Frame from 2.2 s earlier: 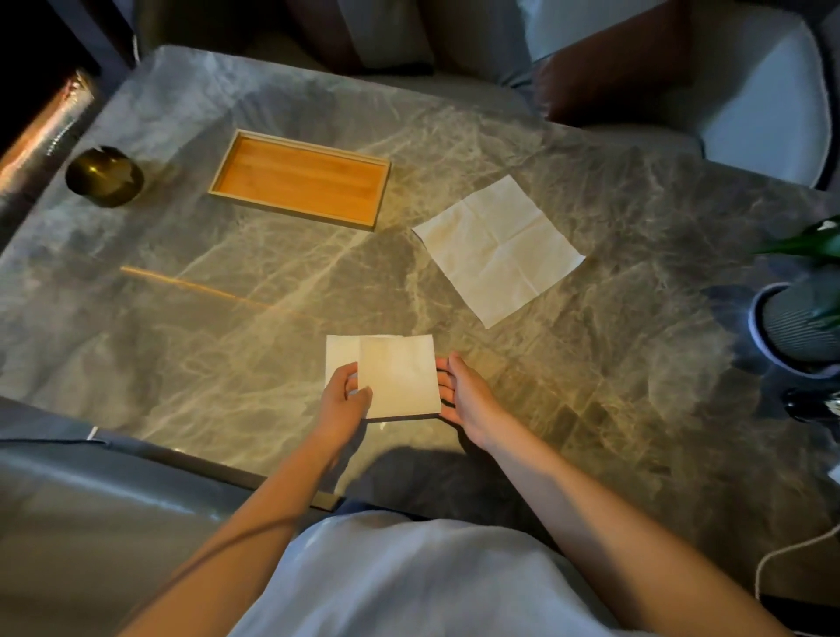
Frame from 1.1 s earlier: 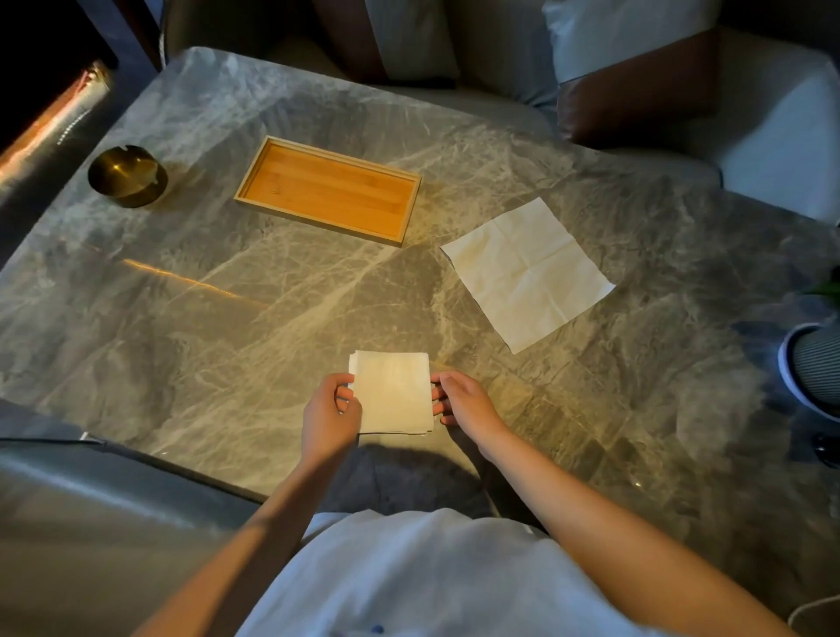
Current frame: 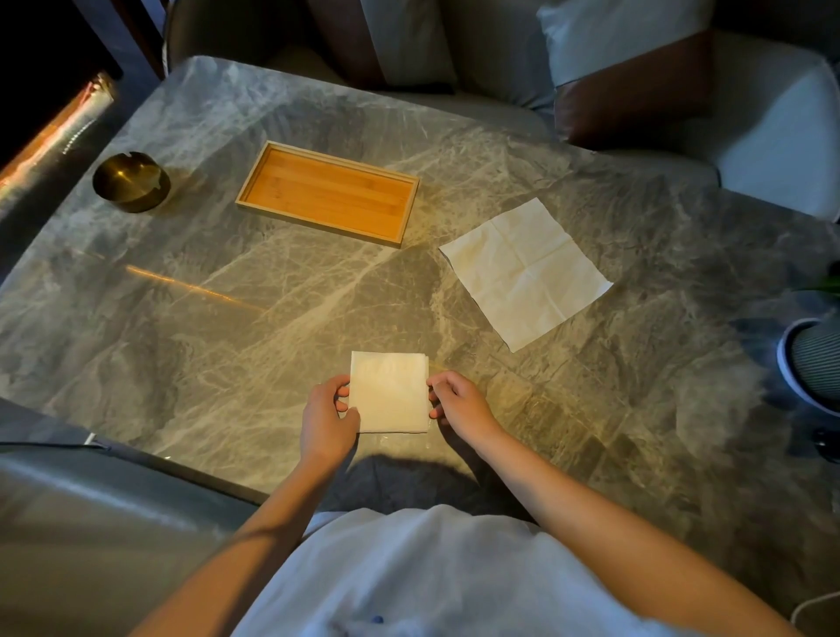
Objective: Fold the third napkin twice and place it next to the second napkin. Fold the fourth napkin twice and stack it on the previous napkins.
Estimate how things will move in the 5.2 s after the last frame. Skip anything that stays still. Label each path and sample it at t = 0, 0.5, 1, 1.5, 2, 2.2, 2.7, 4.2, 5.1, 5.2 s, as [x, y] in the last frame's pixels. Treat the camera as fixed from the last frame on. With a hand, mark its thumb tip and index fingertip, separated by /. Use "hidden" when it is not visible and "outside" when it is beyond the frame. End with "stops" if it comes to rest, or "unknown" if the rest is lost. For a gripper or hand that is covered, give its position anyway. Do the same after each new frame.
creased white paper napkin: [525, 272] [525, 272] [525, 272] [525, 263] [509, 281] [506, 298] [511, 339] [511, 377] stops
left hand: [345, 413]/[351, 381] [367, 372]/[349, 332] [454, 356]/[446, 296] [482, 303]/[482, 251] [445, 313]/[449, 292] [447, 353]/[453, 310] [432, 361]/[453, 352] [445, 365]/[449, 341] [438, 362]/[441, 341] [438, 362]/[442, 341]
right hand: [437, 382]/[425, 386] [441, 378]/[438, 363] [470, 374]/[483, 331] [500, 331]/[516, 295] [520, 347]/[518, 346] [535, 353]/[528, 355] [558, 385]/[554, 382] [563, 418]/[587, 388] [555, 432]/[578, 392] [559, 435]/[577, 394]

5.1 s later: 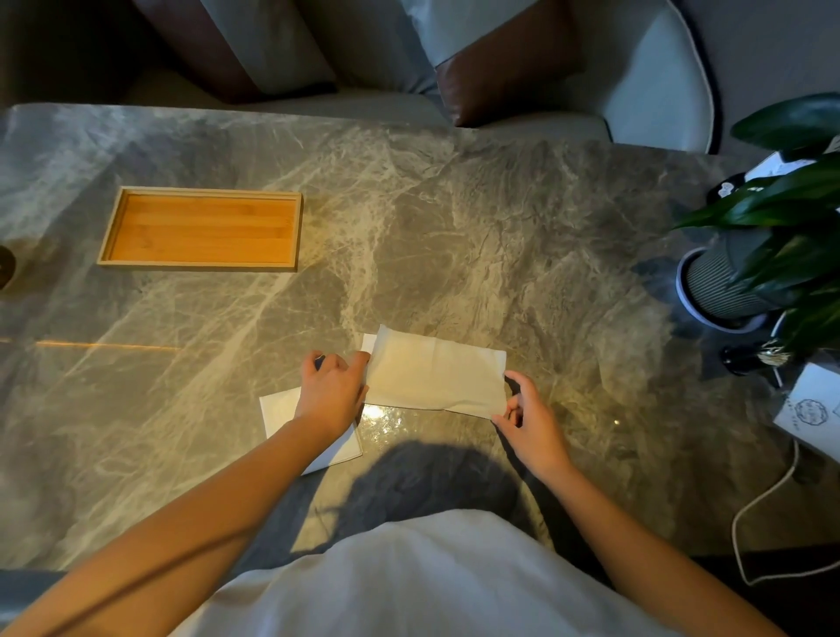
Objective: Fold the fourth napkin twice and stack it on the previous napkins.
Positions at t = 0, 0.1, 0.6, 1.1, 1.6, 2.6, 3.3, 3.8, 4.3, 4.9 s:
creased white paper napkin: [436, 374] [435, 374] [432, 369] [454, 382] [442, 372] [432, 390] [431, 391] [428, 388] [428, 390] [432, 395]
left hand: [360, 380]/[359, 358] [360, 381]/[360, 358] [403, 421]/[409, 387] [401, 423]/[421, 380] [407, 437]/[421, 397] [395, 403]/[394, 383] [395, 409]/[394, 380] [415, 413]/[419, 371] [395, 412]/[392, 360] [401, 393]/[412, 399]
right hand: [491, 418]/[504, 373] [495, 421]/[504, 376] [473, 416]/[470, 388] [474, 451]/[464, 410] [454, 417]/[453, 415] [459, 414]/[473, 426] [457, 407]/[468, 392] [430, 413]/[434, 367] [448, 416]/[454, 366] [452, 415]/[453, 372]

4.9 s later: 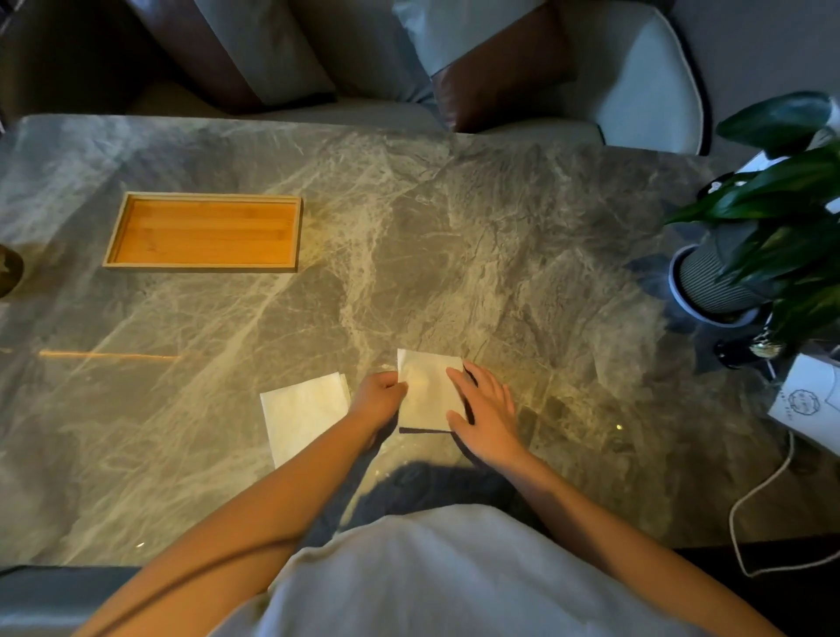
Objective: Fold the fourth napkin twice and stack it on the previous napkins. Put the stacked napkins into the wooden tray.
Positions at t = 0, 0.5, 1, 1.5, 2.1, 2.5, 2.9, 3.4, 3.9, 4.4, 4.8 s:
creased white paper napkin: [430, 390] [371, 415] [320, 419] [312, 423] [310, 422] [312, 425] [314, 423] [309, 397] [272, 269] [259, 232] [258, 228]
left hand: [399, 388]/[411, 394] [331, 426]/[354, 418] [273, 431]/[284, 425] [262, 436]/[269, 418] [266, 430]/[272, 407] [279, 436]/[279, 426] [294, 425]/[289, 424] [283, 399]/[288, 394] [241, 272]/[245, 265] [233, 238]/[228, 227] [232, 229]/[219, 212]
right hand: [450, 410]/[451, 368] [398, 409]/[391, 405] [350, 408]/[355, 411] [338, 408]/[349, 401] [335, 411]/[341, 388] [334, 438]/[325, 397] [339, 438]/[325, 397] [341, 389]/[347, 362] [325, 275]/[308, 280] [297, 227]/[283, 236] [296, 227]/[288, 248]

